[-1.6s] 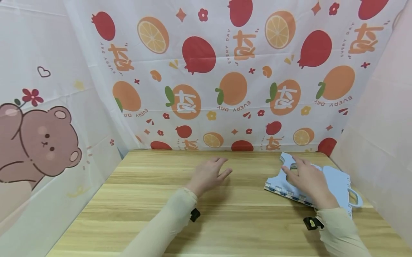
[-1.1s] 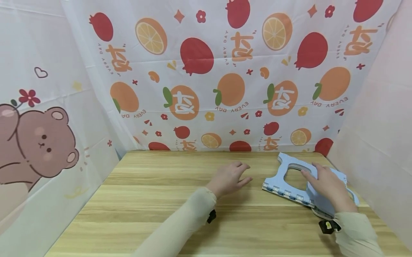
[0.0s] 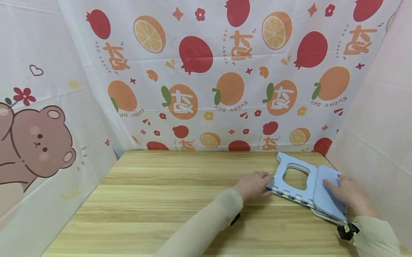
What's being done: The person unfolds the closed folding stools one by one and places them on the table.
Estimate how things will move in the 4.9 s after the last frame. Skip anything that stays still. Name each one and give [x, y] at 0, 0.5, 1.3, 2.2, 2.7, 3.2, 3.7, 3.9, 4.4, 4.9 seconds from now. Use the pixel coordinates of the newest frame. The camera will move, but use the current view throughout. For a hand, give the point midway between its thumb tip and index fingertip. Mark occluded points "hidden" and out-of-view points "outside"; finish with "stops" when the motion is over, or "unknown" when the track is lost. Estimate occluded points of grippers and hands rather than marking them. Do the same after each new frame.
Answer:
light blue folding stool: [311, 187] [311, 187] [294, 185] [268, 182] [258, 181] [248, 181] [242, 181] [239, 181] stops
left hand: [264, 187] [264, 191] [245, 191] [221, 190] [210, 190] [201, 191] [194, 192] [191, 193] [190, 192] [202, 191]
right hand: [323, 179] [324, 184] [306, 181] [281, 179] [269, 178] [259, 177] [253, 178] [250, 178] [248, 178] [252, 184]

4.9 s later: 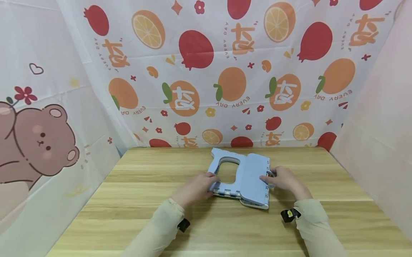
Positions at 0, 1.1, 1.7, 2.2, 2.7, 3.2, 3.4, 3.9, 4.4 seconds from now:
light blue folding stool: [239, 177] [239, 181] [241, 179] [243, 174] [245, 169] [248, 167] stops
left hand: [205, 188] [206, 195] [207, 196] [211, 195] [215, 192] [218, 192] [219, 192] [221, 191] [223, 191]
right hand: [255, 180] [255, 185] [255, 180] [254, 167] [254, 158] [256, 152] [256, 149] [257, 144] [258, 141]

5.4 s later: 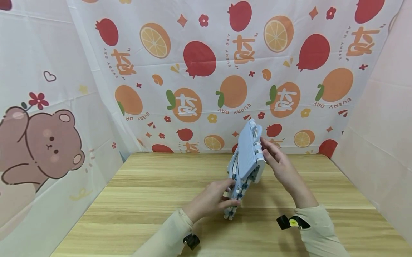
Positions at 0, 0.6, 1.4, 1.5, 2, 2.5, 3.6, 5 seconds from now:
right hand: [251, 145] [243, 147] [238, 163] [238, 166] [232, 181] [229, 185] [231, 186] [236, 186]

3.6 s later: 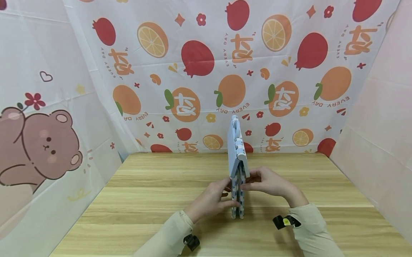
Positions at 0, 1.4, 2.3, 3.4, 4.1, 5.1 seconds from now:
left hand: [230, 193] [223, 190] [219, 192] [215, 190] stops
right hand: [229, 185] [235, 185] [238, 185] [241, 183] [243, 183] [245, 182]

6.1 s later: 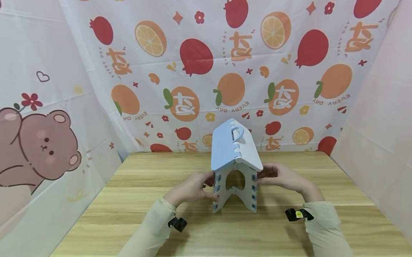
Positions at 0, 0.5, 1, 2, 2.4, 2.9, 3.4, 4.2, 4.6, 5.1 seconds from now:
left hand: [209, 191] [196, 154] [217, 141] unknown
right hand: [246, 179] [252, 154] [235, 144] [233, 144] stops

